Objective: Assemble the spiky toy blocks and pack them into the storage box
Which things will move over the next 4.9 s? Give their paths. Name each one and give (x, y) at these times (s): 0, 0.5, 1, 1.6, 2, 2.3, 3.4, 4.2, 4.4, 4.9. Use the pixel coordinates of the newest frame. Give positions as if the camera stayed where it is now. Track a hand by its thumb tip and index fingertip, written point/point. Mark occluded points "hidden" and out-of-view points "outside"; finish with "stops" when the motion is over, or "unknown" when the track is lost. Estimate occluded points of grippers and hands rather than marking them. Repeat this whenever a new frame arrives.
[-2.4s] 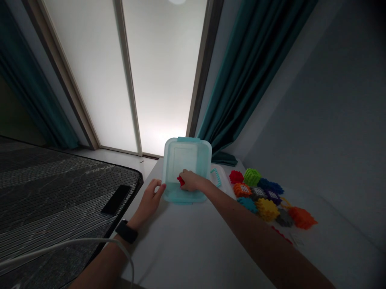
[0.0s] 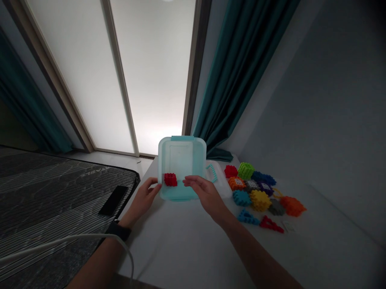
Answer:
left hand: (162, 186)/(162, 185) (172, 195)/(176, 186) (228, 191)/(233, 185) (229, 171)/(230, 172) (227, 169)/(228, 162) (191, 163)/(190, 155) (228, 176)/(228, 175) (232, 162)/(229, 167) stops
right hand: (191, 182)/(184, 179) (202, 188)/(205, 175) (248, 192)/(242, 189) (272, 207)/(265, 205) (285, 212)/(278, 207) (261, 198)/(254, 196) (265, 196)/(258, 195) (248, 171)/(242, 164) (239, 170)/(236, 163) (238, 171)/(236, 165)

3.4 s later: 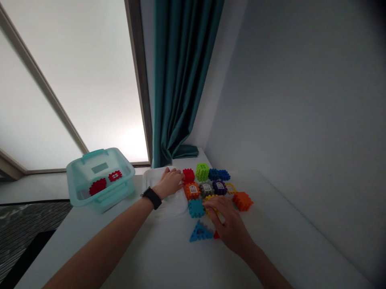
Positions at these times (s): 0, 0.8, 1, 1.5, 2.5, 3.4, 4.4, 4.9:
thick stack of red spiky blocks: (188, 175) (187, 173) (187, 174) (188, 173) (187, 177) (183, 167) (135, 213) (128, 235)
left hand: (182, 184)/(182, 183) (182, 169)/(181, 175) (183, 170)/(182, 175) (182, 167)/(182, 172) (173, 164)/(175, 162) (167, 165)/(167, 163) (127, 228)/(130, 212) (120, 258)/(124, 232)
right hand: (210, 210)/(204, 209) (197, 178)/(192, 170) (191, 177)/(188, 169) (191, 176)/(189, 170) (190, 185)/(185, 176) (183, 174)/(179, 168) (130, 230)/(125, 201) (124, 254)/(119, 225)

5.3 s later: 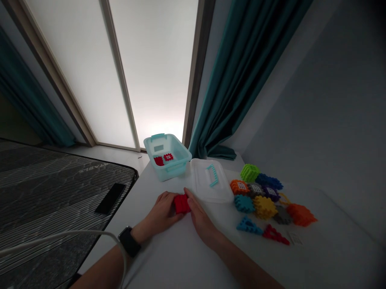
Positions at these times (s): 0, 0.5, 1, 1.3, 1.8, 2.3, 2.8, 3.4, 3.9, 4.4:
translucent teal storage box: (168, 156) (167, 156) (174, 164) (177, 167) (176, 171) stops
thick stack of red spiky blocks: (182, 204) (173, 200) (149, 184) (150, 189) (156, 192) (155, 198) (152, 201) stops
flat red window tile: (168, 157) (168, 157) (168, 157) (168, 157) (168, 157) (168, 157) (168, 157) (168, 157) (167, 165) (166, 174)
left hand: (181, 215)/(183, 200) (171, 210)/(172, 195) (150, 193)/(146, 181) (152, 199)/(147, 186) (157, 203)/(153, 186) (155, 208)/(152, 191) (154, 212)/(151, 195) stops
right hand: (189, 199)/(184, 189) (186, 168)/(178, 160) (185, 195)/(179, 192) (186, 202)/(180, 198) (188, 206)/(180, 202) (175, 184)/(167, 176) (172, 178)/(169, 176) (181, 186)/(172, 181) (178, 187)/(177, 188) (167, 176)/(162, 175)

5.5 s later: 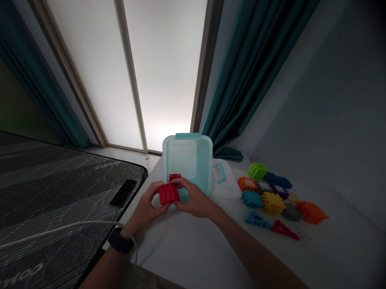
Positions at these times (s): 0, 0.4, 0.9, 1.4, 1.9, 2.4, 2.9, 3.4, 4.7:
thick stack of red spiky blocks: (168, 193) (181, 167) (175, 170) (173, 171) stops
left hand: (169, 204)/(168, 188) (164, 193)/(164, 187) (164, 193)/(167, 190) (164, 193)/(167, 190) (163, 193)/(167, 191) (162, 192)/(167, 191) (163, 193)/(167, 193) (163, 192)/(166, 192) (163, 191)/(161, 183)
right hand: (174, 205)/(169, 183) (183, 169)/(180, 167) (179, 168)/(180, 163) (180, 168)/(181, 166) (181, 167)/(180, 165) (182, 167)/(180, 160) unknown

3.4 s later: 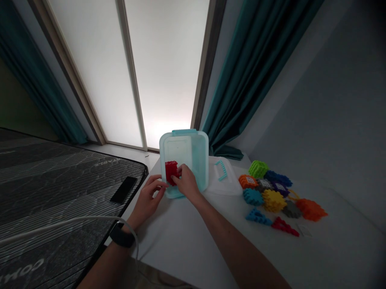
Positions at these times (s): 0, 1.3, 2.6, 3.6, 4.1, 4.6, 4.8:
stack of red spiky blocks: (171, 179) (173, 177) (172, 171) stops
left hand: (165, 188)/(168, 189) (165, 187)/(163, 179) (162, 186)/(158, 173) (204, 190)/(204, 182) (182, 187)/(190, 185) (203, 196)/(207, 190) (225, 203)/(229, 201)
right hand: (174, 177)/(177, 173) (173, 176)/(173, 161) (207, 189)/(199, 184) (252, 197)/(243, 188) (244, 197)/(237, 192) (249, 199)/(241, 194) (261, 204)/(253, 199)

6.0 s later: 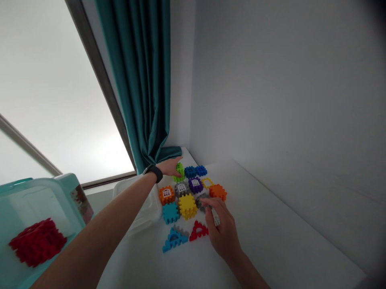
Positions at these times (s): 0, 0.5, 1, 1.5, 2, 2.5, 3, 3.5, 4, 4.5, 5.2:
translucent teal storage box: (42, 225) (42, 225) (42, 225) (42, 225) (42, 225) (42, 225) (42, 225) (42, 225) (42, 225) (38, 231) (70, 211)
stack of lime green spiky blocks: (179, 169) (177, 164) (168, 171) (161, 174) (160, 175) (156, 175) (149, 202) (102, 288) outside outside outside
stack of lime green spiky blocks: (179, 177) (179, 177) (179, 177) (179, 177) (176, 175) (173, 170) (172, 178) (128, 228) (93, 263) (58, 269) (52, 250)
left hand: (180, 177)/(183, 158) (180, 172)/(180, 155) (172, 181)/(172, 160) (163, 182)/(161, 163) (162, 183)/(160, 164) (159, 183)/(155, 165) (153, 214)/(150, 188) outside/(113, 261) outside/(83, 287) outside outside
right hand: (208, 210)/(200, 202) (209, 209)/(201, 201) (195, 190)/(188, 184) (185, 180)/(174, 168) (180, 183)/(168, 173) (177, 176)/(167, 171) (174, 188)/(161, 177) (131, 243)/(116, 224) (90, 287)/(76, 262) outside/(38, 268) (56, 265)/(53, 250)

